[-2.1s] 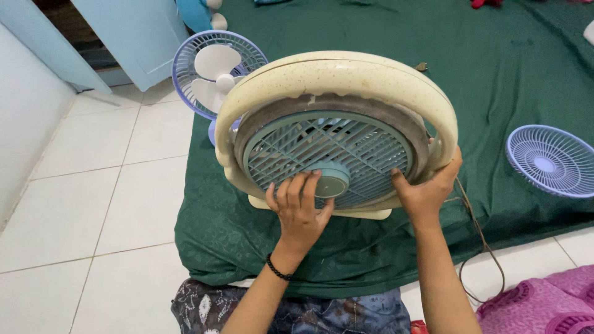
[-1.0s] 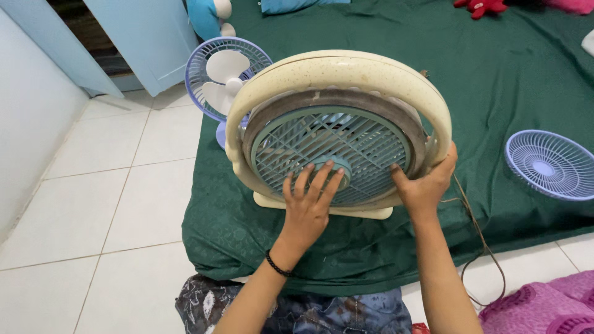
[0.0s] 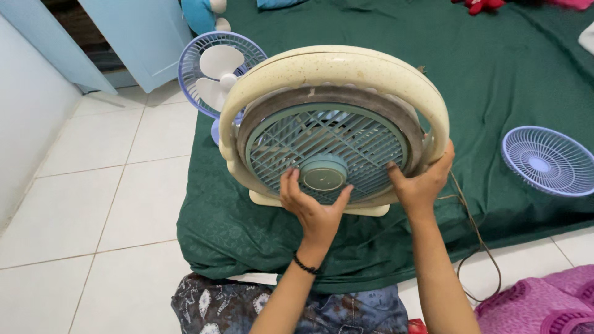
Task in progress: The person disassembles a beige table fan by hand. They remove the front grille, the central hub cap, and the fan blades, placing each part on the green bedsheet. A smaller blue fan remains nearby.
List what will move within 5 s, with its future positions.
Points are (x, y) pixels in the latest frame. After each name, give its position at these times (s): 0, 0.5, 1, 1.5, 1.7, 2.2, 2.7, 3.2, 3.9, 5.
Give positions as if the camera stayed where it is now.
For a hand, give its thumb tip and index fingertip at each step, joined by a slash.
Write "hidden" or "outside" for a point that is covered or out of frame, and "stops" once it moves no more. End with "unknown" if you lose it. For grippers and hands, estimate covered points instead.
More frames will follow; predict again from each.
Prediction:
left hand: (350, 188)/(296, 172) (320, 187)/(332, 169) (345, 185)/(304, 168) (349, 186)/(298, 172) (335, 195)/(334, 173) (335, 188)/(315, 166) (346, 186)/(303, 169) (320, 189)/(334, 173) (337, 190)/(306, 169) (314, 184)/(336, 169)

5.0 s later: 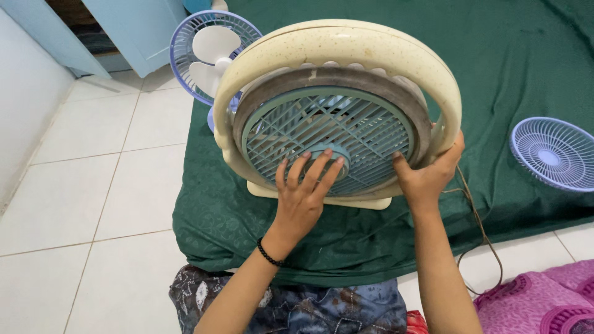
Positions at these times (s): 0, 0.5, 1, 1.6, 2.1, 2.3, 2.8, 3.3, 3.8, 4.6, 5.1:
left hand: (317, 176)/(340, 160) (339, 180)/(313, 160) (351, 175)/(299, 166) (314, 181)/(333, 163) (338, 182)/(309, 161) (344, 179)/(298, 163) (349, 172)/(298, 170) (347, 172)/(298, 174) (325, 192)/(350, 172) (330, 183)/(334, 159) (349, 177)/(310, 158)

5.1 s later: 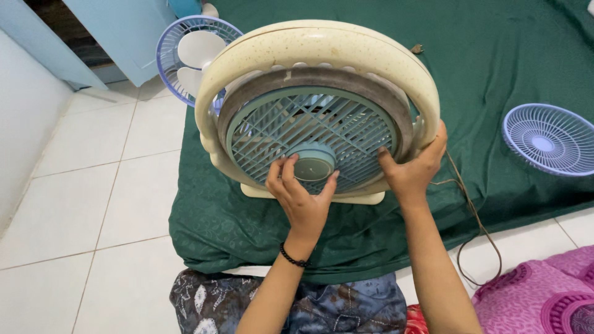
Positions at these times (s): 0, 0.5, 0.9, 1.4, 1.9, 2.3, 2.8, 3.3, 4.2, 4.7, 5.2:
left hand: (336, 173)/(294, 156) (227, 134)/(169, 113) (233, 133)/(200, 117) (235, 134)/(198, 125) (237, 139)/(201, 126) (254, 144)/(203, 128) stops
right hand: (380, 147)/(438, 118) (385, 146)/(444, 117) (399, 125)/(429, 92) (350, 156)/(388, 130) (300, 173)/(325, 140) (312, 179)/(310, 148) (301, 179)/(342, 141) (312, 180)/(311, 147) (303, 176)/(335, 142) (313, 178)/(314, 149) (301, 179)/(344, 142)

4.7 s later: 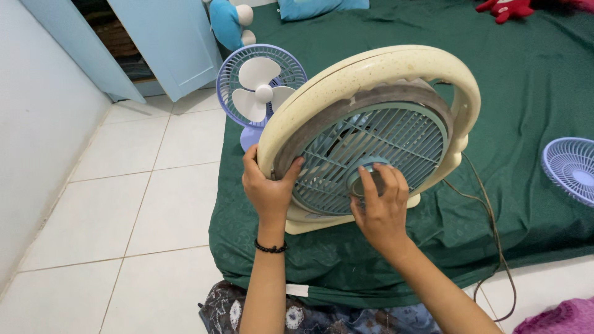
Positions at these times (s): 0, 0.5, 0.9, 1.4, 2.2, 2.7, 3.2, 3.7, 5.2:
right hand: (356, 198)/(363, 169) (346, 197)/(393, 165) (355, 197)/(372, 167) (348, 199)/(355, 174) (358, 200)/(370, 167) (346, 201)/(348, 178) (349, 196)/(377, 166) (350, 203)/(358, 174) (348, 194)/(384, 166)

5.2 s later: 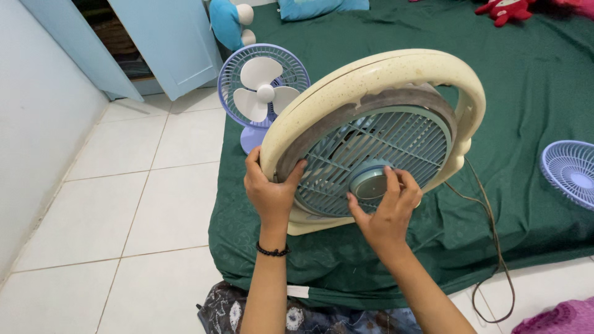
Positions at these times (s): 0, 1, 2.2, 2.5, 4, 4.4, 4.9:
round blue hub cap: (371, 183) (371, 183) (372, 183) (373, 183) (394, 195) (435, 199) (519, 204)
left hand: (306, 162)/(264, 148) (306, 163)/(264, 149) (306, 163)/(264, 148) (307, 162)/(265, 148) (302, 160)/(262, 147) (312, 161)/(253, 151) (431, 217)/(424, 200)
right hand: (351, 196)/(388, 168) (352, 197)/(389, 170) (349, 196)/(395, 168) (354, 198)/(384, 167) (372, 205)/(412, 176) (408, 208)/(455, 185) (491, 208)/(536, 205)

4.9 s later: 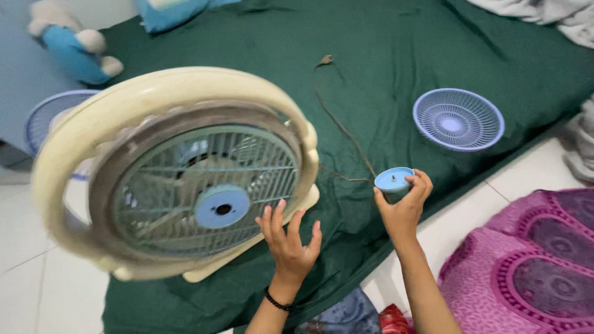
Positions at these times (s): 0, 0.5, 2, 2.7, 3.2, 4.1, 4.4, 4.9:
beige table fan: (186, 178) (186, 178) (186, 178) (197, 187) stops
round blue hub cap: (394, 181) (395, 166) (378, 190) stops
teal slatted front grille: (209, 193) (209, 193) (209, 193) (211, 201) (211, 201) (210, 201) (210, 201) (207, 205)
left hand: (317, 223)/(302, 210) (330, 226)/(323, 211) (141, 286)/(123, 286) (140, 237)/(82, 221) (137, 242)/(84, 221) stops
right hand: (377, 189)/(409, 177) (381, 177)/(401, 170) (255, 232)/(266, 208) (211, 230)/(234, 187) (235, 231)/(204, 202) (215, 230)/(221, 190) (233, 231)/(200, 204) (213, 236)/(232, 195)

